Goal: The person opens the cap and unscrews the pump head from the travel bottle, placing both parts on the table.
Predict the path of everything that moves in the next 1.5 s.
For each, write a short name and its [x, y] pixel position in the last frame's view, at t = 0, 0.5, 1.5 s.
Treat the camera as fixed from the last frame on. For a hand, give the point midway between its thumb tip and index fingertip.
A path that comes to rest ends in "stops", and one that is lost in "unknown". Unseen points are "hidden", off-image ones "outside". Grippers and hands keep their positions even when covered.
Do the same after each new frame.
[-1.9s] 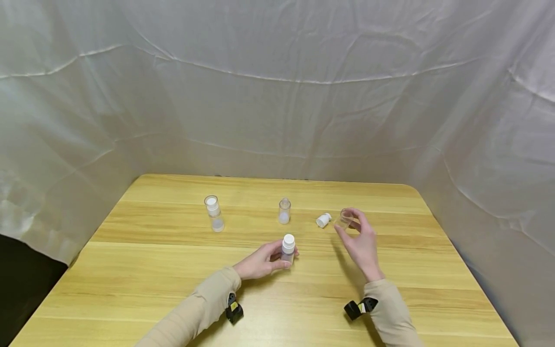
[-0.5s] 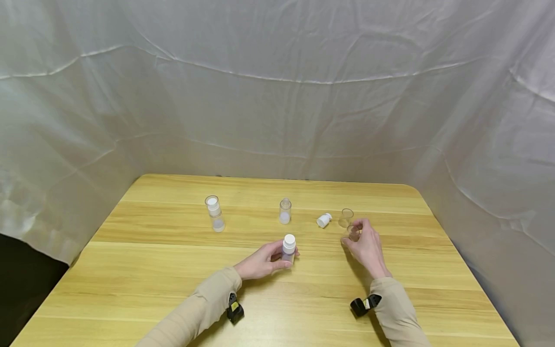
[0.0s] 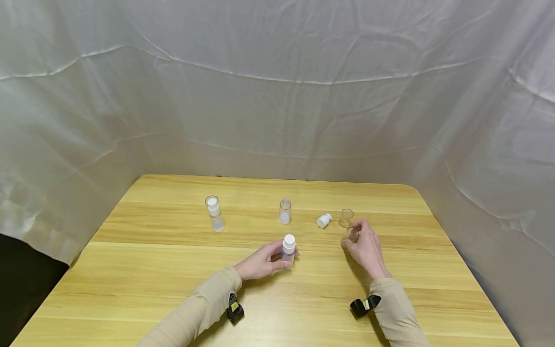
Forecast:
right hand: [350, 234] [350, 235] [303, 237]

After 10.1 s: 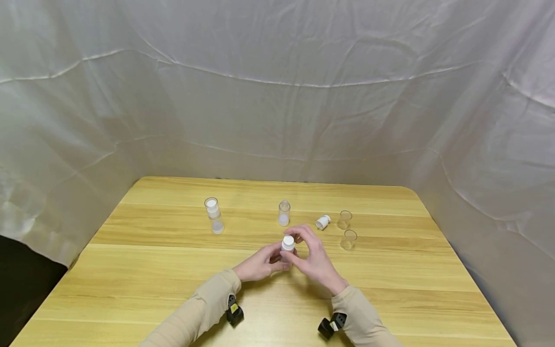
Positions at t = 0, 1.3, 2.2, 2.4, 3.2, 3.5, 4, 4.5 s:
white pump head: [288, 244] [288, 245] [288, 244] [289, 245] [315, 232] [319, 238] stops
right hand: [285, 244] [284, 245] [285, 245] [285, 244] [315, 229] [321, 231] stops

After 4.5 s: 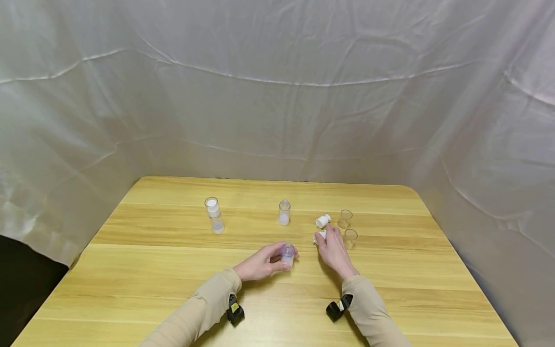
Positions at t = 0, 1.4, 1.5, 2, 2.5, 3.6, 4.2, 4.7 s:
clear travel bottle body: [288, 255] [286, 245] [285, 238] [284, 227] stops
left hand: [296, 259] [295, 246] [293, 239] [291, 228] [288, 228] [214, 205] [223, 215] [224, 217]
right hand: [322, 228] [315, 238] [313, 239] [309, 245] stops

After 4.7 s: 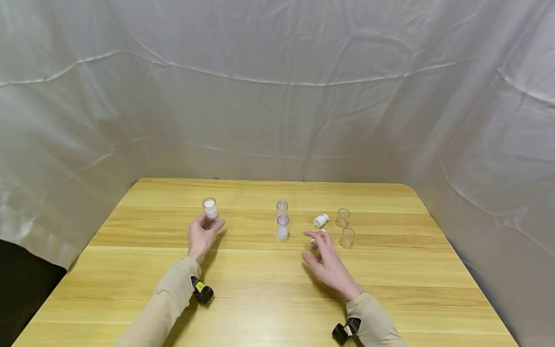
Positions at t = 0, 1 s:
clear plastic cap: [209, 203] [282, 241]
white pump head: [211, 209] [282, 247]
clear travel bottle body: [213, 222] [282, 260]
left hand: [222, 218] [291, 258]

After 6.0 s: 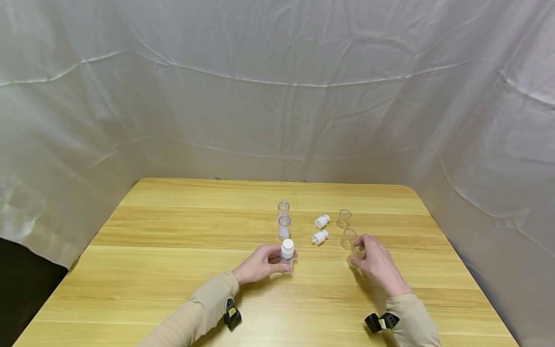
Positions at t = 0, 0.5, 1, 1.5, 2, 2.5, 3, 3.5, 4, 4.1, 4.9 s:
right hand: [354, 253] [355, 254] [352, 246] [304, 245] [284, 248] stops

